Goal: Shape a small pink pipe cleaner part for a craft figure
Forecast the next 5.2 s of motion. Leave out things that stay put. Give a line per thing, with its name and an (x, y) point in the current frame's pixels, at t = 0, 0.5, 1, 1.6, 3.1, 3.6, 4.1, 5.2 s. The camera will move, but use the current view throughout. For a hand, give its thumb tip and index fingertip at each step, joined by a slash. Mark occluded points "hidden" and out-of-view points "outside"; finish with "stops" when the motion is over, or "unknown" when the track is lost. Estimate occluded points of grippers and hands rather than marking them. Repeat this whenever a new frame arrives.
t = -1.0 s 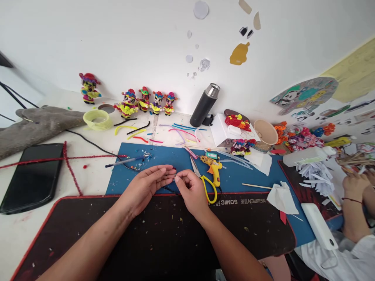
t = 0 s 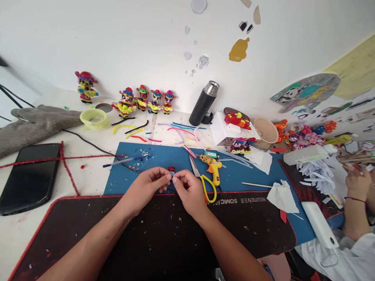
small pink pipe cleaner piece: (172, 177) (172, 177) (172, 178) (172, 178) (161, 183) (151, 185) stops
left hand: (174, 174)/(171, 180) (175, 173)/(172, 181) (176, 175)/(171, 182) (174, 172)/(170, 183) (145, 153)/(170, 156) (143, 153)/(168, 157) stops
right hand: (174, 178)/(173, 181) (175, 177)/(174, 179) (174, 177)/(173, 181) (174, 178)/(175, 181) (162, 182)/(164, 187) (152, 185)/(154, 190) (153, 185)/(155, 189) (152, 183)/(155, 186)

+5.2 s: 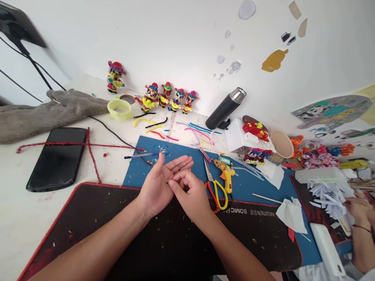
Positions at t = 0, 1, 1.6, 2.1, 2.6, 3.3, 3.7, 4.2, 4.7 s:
small pink pipe cleaner piece: (168, 182) (183, 174) (181, 174) (183, 175) (175, 182) (175, 183) (173, 184) stops
right hand: (171, 181)/(173, 185) (185, 173)/(185, 174) (184, 174)/(184, 173) (185, 174)/(184, 177) (177, 183)/(176, 186) (177, 184)/(174, 183) (176, 186)/(176, 186) (177, 186)/(176, 187) (175, 186)/(174, 188)

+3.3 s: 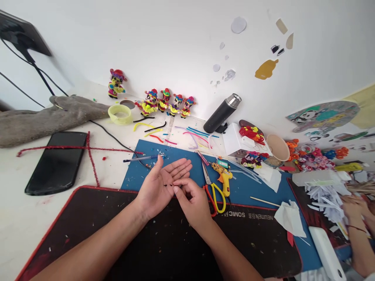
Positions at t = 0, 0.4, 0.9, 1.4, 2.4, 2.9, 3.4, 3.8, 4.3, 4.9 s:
left hand: (163, 154)/(186, 158) (165, 154)/(187, 160) (165, 155)/(188, 161) (164, 154)/(188, 161) (166, 155)/(188, 162) stops

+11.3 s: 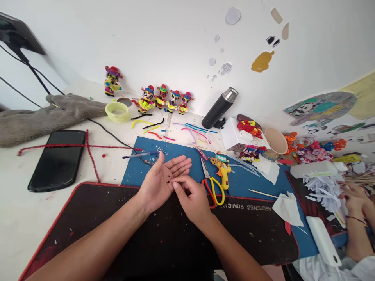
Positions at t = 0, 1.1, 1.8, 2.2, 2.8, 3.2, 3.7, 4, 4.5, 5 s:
small pink pipe cleaner piece: (172, 183) (171, 182) (169, 183) (169, 183) (168, 184) (168, 184) (179, 176) (183, 174) (187, 174) (186, 175)
left hand: (164, 151)/(185, 156) (163, 150)/(185, 156) (168, 151)/(186, 158) (168, 153)/(187, 159) (168, 153)/(187, 160) (169, 152)/(186, 159) (172, 153)/(182, 161) (185, 162)/(180, 172) (192, 171)/(185, 174) (191, 171)/(185, 174)
right hand: (175, 183)/(170, 183) (174, 183)/(170, 182) (172, 184)/(170, 184) (171, 185)/(170, 186) (171, 185)/(169, 184) (171, 185)/(170, 186) (180, 176)/(180, 179) (186, 173)/(186, 175) stops

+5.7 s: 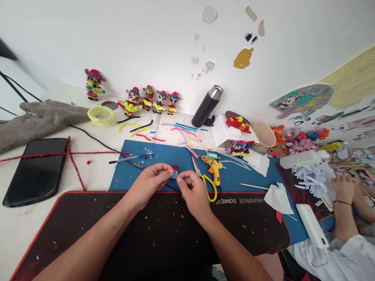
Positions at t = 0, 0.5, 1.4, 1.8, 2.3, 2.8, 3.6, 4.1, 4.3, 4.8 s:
right hand: (178, 177)/(178, 179) (180, 176)/(177, 174) (177, 177)/(174, 173) (177, 176)/(174, 173) (178, 176)/(174, 173) (178, 176)/(175, 174) (178, 177)/(174, 174) (177, 176)/(175, 175) (177, 175)/(175, 177) (177, 177)/(177, 181)

